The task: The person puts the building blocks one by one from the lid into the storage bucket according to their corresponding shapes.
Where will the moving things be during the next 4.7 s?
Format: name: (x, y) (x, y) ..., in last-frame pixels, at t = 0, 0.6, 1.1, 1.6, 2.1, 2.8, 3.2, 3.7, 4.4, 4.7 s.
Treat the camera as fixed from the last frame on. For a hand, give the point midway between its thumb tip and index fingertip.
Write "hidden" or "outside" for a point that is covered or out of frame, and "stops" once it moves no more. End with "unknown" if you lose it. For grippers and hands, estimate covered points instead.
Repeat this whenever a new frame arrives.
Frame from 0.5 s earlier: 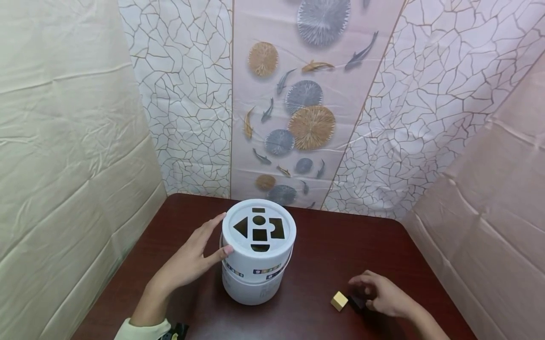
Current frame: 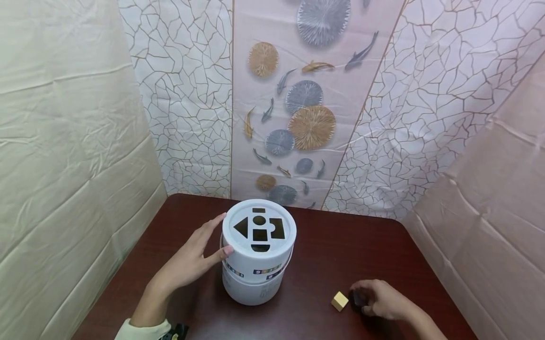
dark purple triangular block: (358, 299) (359, 297) (355, 274) (336, 248) (317, 234) (291, 222) (267, 216) (249, 219) hidden hidden
right hand: (361, 300) (359, 298) (356, 274) (338, 250) (319, 236) (293, 222) (271, 215) (252, 219) (257, 221) (292, 224)

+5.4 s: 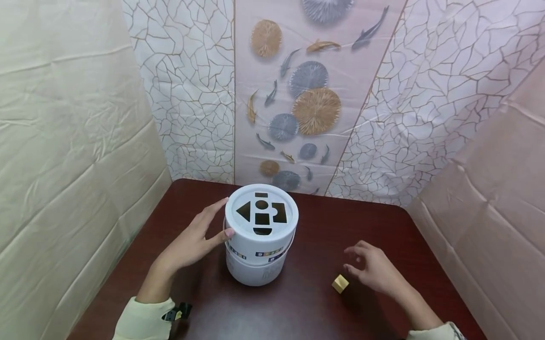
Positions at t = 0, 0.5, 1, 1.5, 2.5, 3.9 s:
yellow cube block: (340, 283) (341, 282) (343, 258) (335, 239) (291, 212) (261, 215)
right hand: (347, 259) (342, 282) (346, 258) (340, 240) (297, 214) (267, 215)

